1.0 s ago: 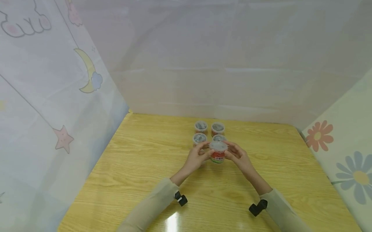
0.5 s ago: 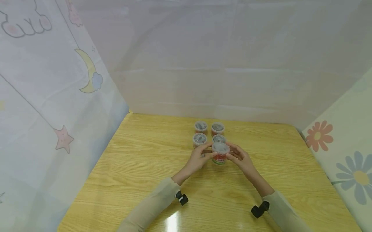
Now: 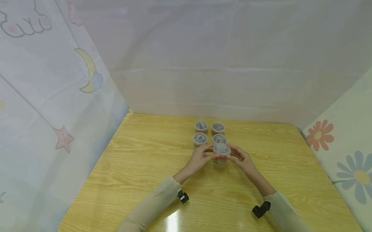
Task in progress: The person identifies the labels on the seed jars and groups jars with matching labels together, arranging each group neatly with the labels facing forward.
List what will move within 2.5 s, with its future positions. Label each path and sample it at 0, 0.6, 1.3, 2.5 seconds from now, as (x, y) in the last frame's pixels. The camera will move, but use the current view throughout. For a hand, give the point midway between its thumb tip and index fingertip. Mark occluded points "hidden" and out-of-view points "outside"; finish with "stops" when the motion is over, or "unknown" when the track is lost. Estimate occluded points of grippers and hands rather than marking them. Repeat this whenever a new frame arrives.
left hand: (221, 150) (222, 153) (223, 155) (223, 158)
right hand: (232, 151) (234, 154) (234, 156) (232, 159)

